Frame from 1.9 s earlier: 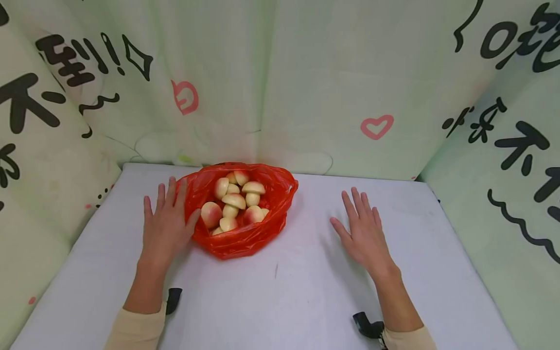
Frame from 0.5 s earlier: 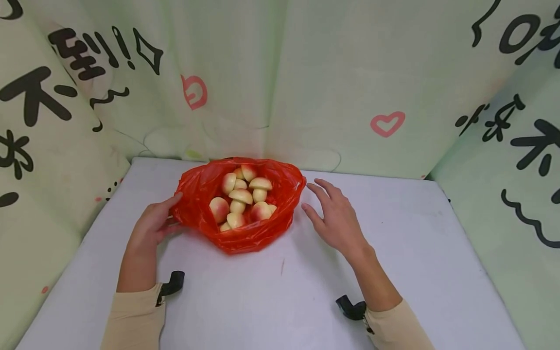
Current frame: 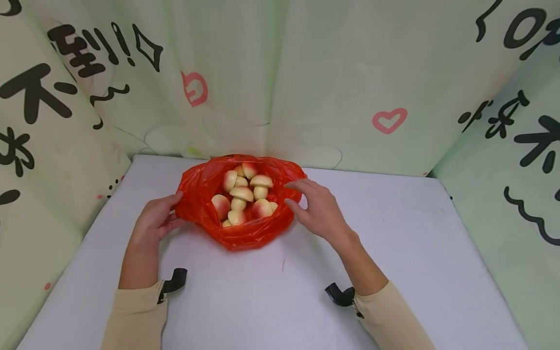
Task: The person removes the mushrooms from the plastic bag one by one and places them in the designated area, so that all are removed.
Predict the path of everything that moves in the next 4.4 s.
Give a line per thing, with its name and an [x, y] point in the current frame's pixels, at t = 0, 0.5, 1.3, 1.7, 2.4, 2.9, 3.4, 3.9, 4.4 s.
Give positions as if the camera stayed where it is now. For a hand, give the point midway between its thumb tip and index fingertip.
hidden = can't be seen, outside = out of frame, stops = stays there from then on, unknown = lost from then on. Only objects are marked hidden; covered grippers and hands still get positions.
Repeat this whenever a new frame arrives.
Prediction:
cream toy mushroom with red-tipped cap: [263, 209] [263, 209] [263, 208] [263, 209] [266, 202] [273, 194] [291, 186] [309, 179] [323, 179]
right hand: [293, 195] [272, 193] [269, 206] [269, 206] [272, 200] [279, 192] [297, 183] [315, 176] [329, 177]

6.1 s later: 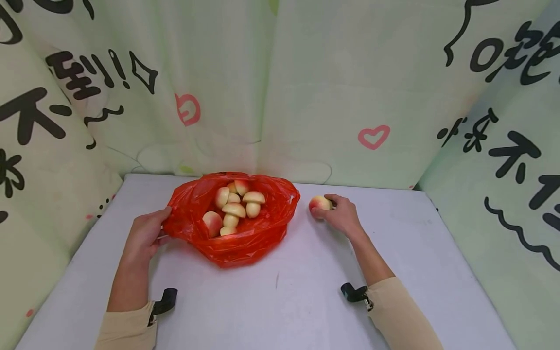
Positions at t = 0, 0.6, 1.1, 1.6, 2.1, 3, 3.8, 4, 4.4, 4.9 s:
right hand: [326, 202] [327, 201] [327, 201] [330, 191] [314, 183] [257, 207] [238, 231] [234, 235] stops

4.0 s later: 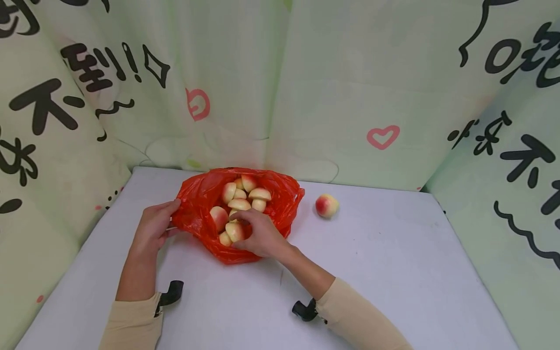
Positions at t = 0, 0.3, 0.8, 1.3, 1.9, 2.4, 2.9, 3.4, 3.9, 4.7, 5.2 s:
cream toy mushroom with red-tipped cap: [233, 232] [234, 233] [234, 234] [238, 227] [255, 212] [279, 203] [297, 202] [312, 203] [326, 209] [339, 219] [339, 222]
right hand: [240, 231] [239, 233] [239, 233] [245, 225] [264, 210] [288, 201] [305, 199] [320, 201] [333, 206] [345, 219] [346, 221]

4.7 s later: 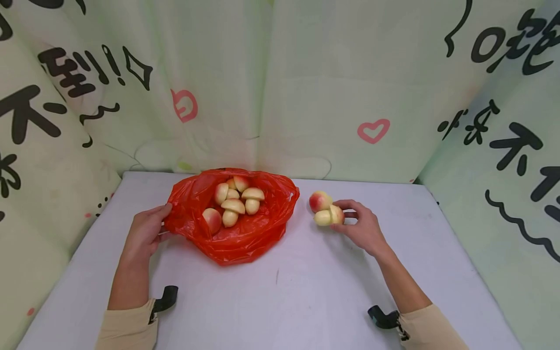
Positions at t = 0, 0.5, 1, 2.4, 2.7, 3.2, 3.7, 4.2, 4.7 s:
right hand: [339, 214] [340, 216] [339, 216] [341, 207] [337, 203] [316, 194] [288, 189] [268, 193] [260, 197]

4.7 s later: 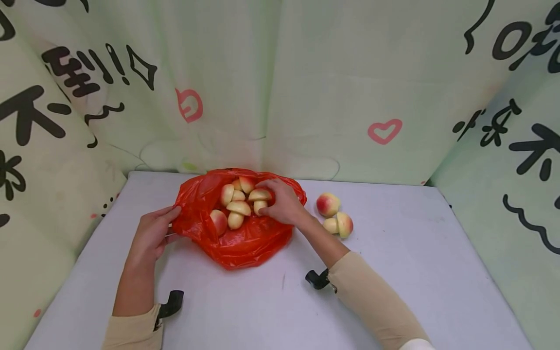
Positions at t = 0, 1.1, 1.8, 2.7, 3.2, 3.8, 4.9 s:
cream toy mushroom with red-tipped cap: [260, 199] [258, 200] [260, 199] [264, 196] [277, 194] [296, 187] [346, 184]
right hand: [266, 198] [264, 201] [265, 200] [270, 197] [283, 195] [302, 188] [351, 185]

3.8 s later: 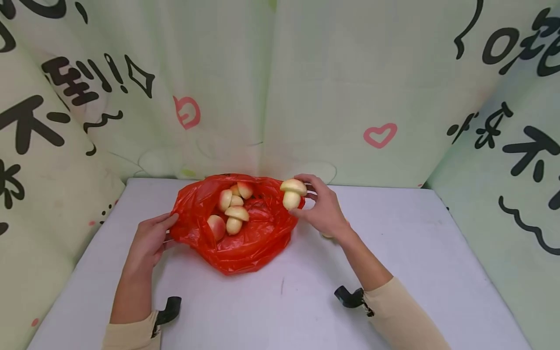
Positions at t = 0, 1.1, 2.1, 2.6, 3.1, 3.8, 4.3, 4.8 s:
cream toy mushroom with red-tipped cap: [293, 192] [343, 188] [353, 202] [352, 205] stops
right hand: [299, 193] [348, 189] [358, 202] [357, 206] [356, 206] [356, 207] [360, 204] [353, 193]

